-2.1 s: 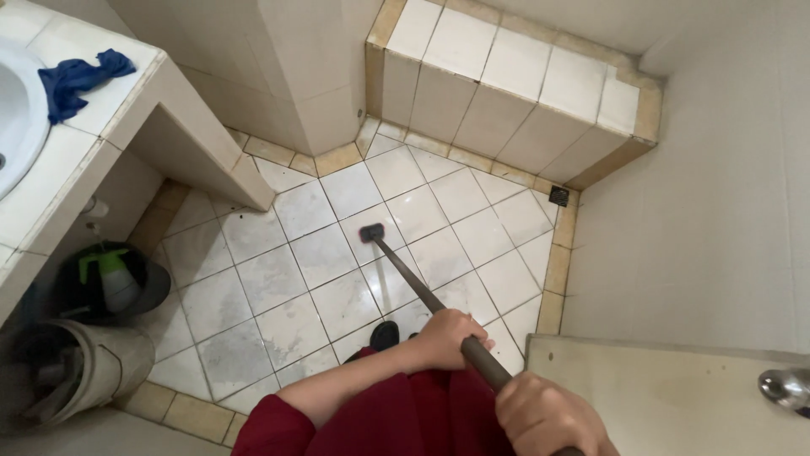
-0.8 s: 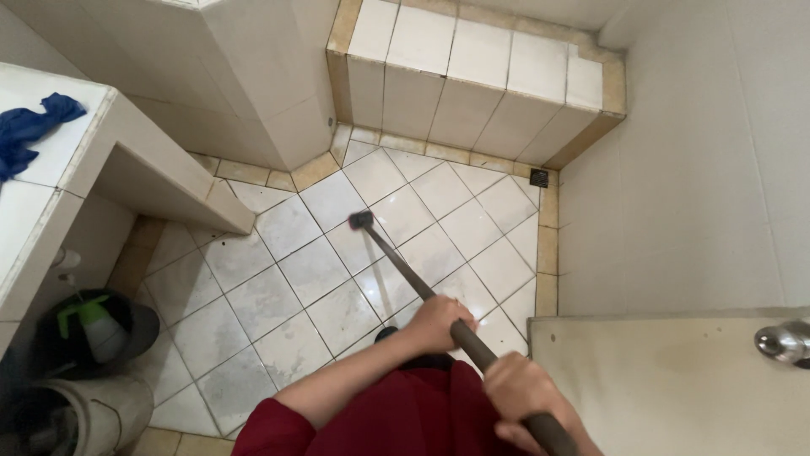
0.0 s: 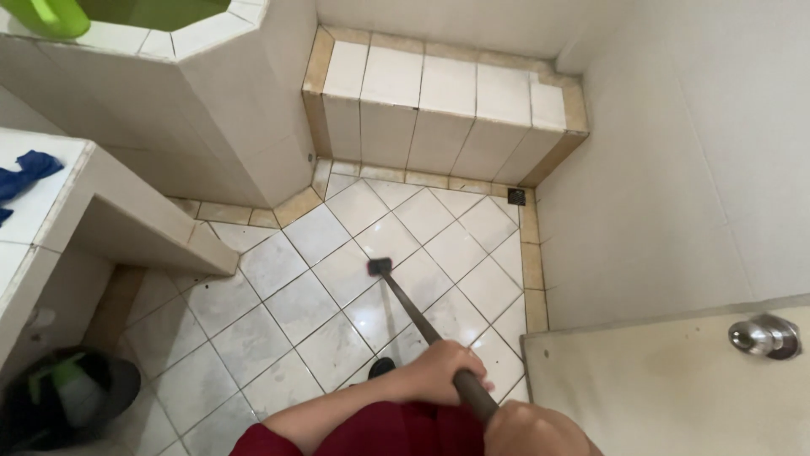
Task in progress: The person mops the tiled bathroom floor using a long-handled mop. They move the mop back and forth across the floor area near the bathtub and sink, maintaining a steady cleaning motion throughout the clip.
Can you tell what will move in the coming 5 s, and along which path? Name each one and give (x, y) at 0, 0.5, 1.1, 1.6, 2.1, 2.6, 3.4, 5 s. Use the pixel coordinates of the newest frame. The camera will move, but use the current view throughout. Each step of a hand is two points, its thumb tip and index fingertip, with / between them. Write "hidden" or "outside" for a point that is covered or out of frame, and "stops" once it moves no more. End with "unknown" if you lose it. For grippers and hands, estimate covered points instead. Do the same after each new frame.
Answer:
long-handled scrub mop: (421, 323) (420, 290) (433, 301) (432, 279) (430, 310) (425, 268) (414, 322) (344, 315)
left hand: (492, 386)/(472, 387) (461, 340)/(449, 347) (483, 366)/(478, 372) (470, 336)/(451, 340) (485, 370)/(465, 376) (470, 316)/(455, 325) (501, 366)/(467, 378) (421, 328)/(421, 331)
right hand: (517, 444)/(523, 448) (439, 421)/(468, 424) (490, 410)/(494, 427) (441, 418)/(476, 412) (474, 440)/(502, 448) (447, 381)/(479, 383) (547, 425)/(551, 424) (439, 433)/(466, 405)

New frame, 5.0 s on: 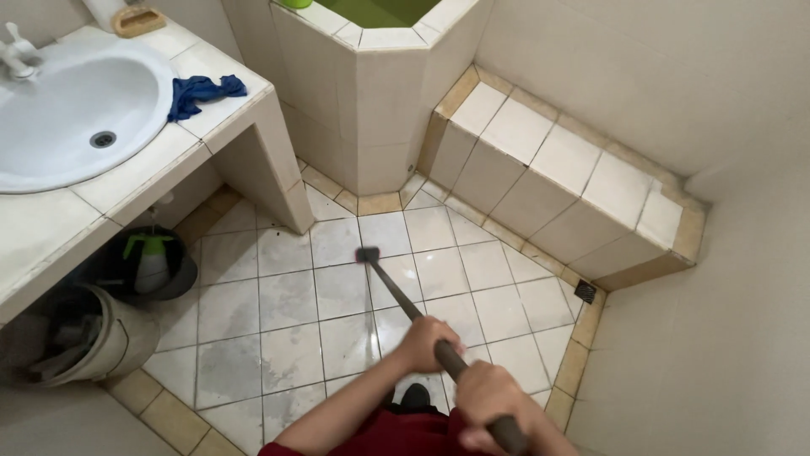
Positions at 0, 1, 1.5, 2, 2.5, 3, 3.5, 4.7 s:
long-handled scrub mop: (405, 303) (405, 331) (397, 303) (430, 356) (426, 295) (441, 352) (454, 343) (441, 326)
left hand: (457, 353)/(457, 356) (468, 382)/(460, 387) (444, 340)/(424, 346) (501, 413)/(469, 420) (460, 352)/(459, 358) (494, 429)/(490, 435) (498, 404)/(485, 410) (487, 386)/(482, 393)
right hand: (463, 436)/(489, 431) outside (436, 425)/(471, 423) unknown

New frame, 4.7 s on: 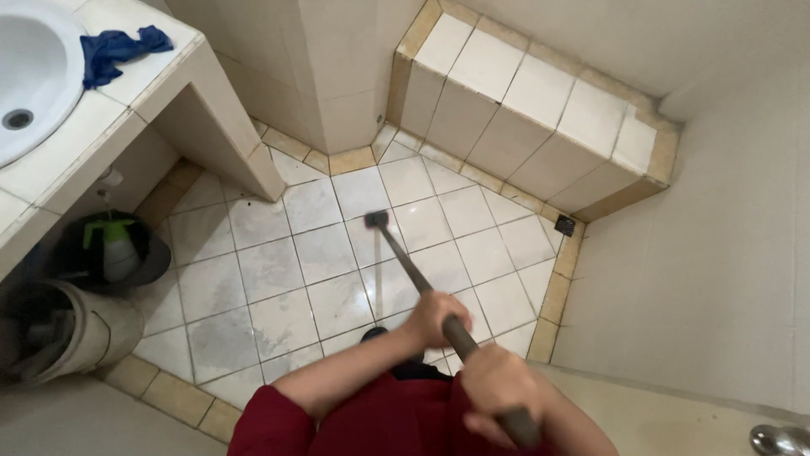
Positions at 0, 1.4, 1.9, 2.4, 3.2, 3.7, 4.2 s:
long-handled scrub mop: (415, 275) (374, 244) (397, 276) (397, 250) (432, 285) (426, 270) (438, 295)
left hand: (469, 326)/(464, 334) (416, 283)/(403, 289) (456, 318)/(438, 328) (435, 295)/(426, 300) (488, 337)/(466, 348) (469, 327)/(459, 331) (482, 359)/(460, 363)
right hand: (467, 419)/(497, 411) (387, 352)/(420, 361) (439, 416)/(479, 415) (411, 361)/(441, 373) (476, 451)/(504, 447) (441, 415)/(479, 415) outside

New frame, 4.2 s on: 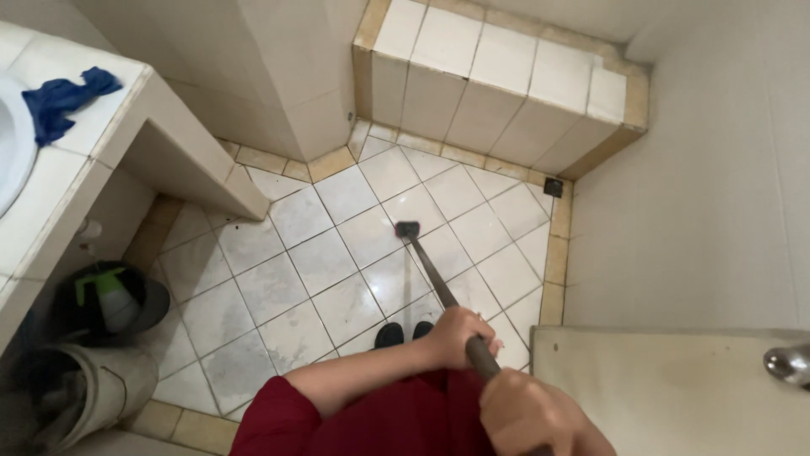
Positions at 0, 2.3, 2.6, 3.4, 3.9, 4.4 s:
long-handled scrub mop: (442, 290) (470, 277) (467, 264) (441, 255) (441, 267) (439, 256)
left hand: (496, 344)/(475, 352) (505, 346)/(482, 338) (487, 321)/(471, 317) (471, 314)/(466, 316) (472, 327)/(471, 329) (469, 313)/(460, 315)
right hand: outside/(517, 449) (491, 420)/(504, 426) (450, 390)/(482, 394) (460, 355)/(481, 368) (467, 402)/(488, 405) (445, 371)/(474, 381)

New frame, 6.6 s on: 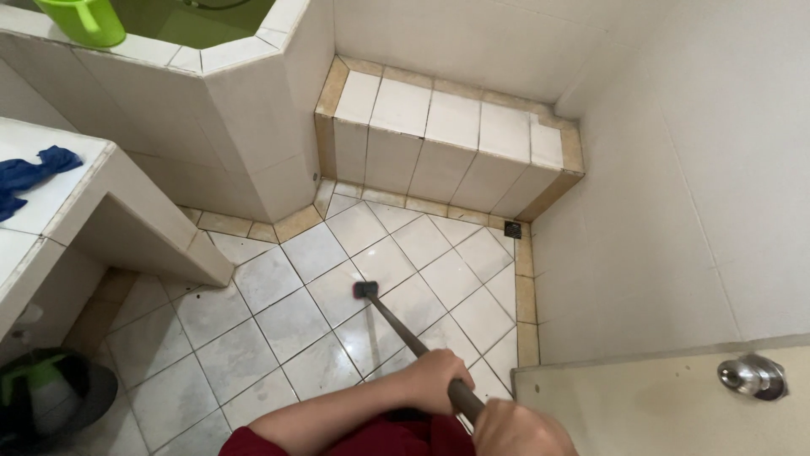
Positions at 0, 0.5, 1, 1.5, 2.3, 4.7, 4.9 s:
long-handled scrub mop: (408, 337) (394, 299) (394, 306) (394, 320) (395, 332) (437, 327) (430, 304)
left hand: (455, 402)/(449, 401) (432, 345)/(422, 348) (433, 354)/(434, 360) (439, 369)/(438, 373) (449, 383)/(436, 380) (505, 364)/(481, 376) (483, 342)/(474, 351)
right hand: (520, 433)/(523, 437) (425, 405)/(458, 406) (431, 420)/(467, 421) (453, 440)/(482, 438) outside/(506, 446) (513, 429)/(536, 430) (484, 412)/(516, 410)

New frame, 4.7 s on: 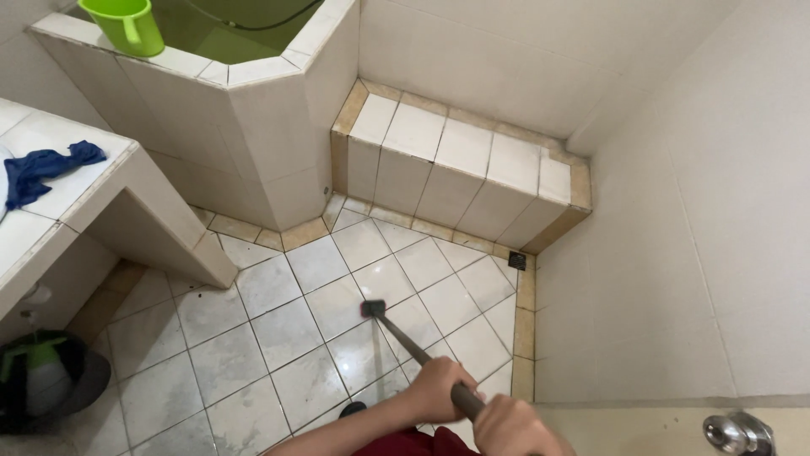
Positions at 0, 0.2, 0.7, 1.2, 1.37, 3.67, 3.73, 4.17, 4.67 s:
long-handled scrub mop: (414, 350) (410, 326) (407, 320) (401, 342) (396, 327) (385, 324) (382, 317) (380, 319) (409, 350)
left hand: (481, 395)/(455, 405) (463, 370)/(453, 378) (449, 366)/(449, 372) (462, 383)/(439, 395) (447, 364)/(431, 375) (443, 357)/(435, 370) (433, 350)/(430, 361) (431, 358)/(432, 365) (479, 393)/(455, 402)
right hand: outside (444, 439)/(479, 442) (439, 434)/(471, 433) (474, 412)/(490, 425) (441, 442)/(472, 440) (448, 430)/(470, 431) (436, 409)/(459, 415) (433, 419)/(463, 422) outside

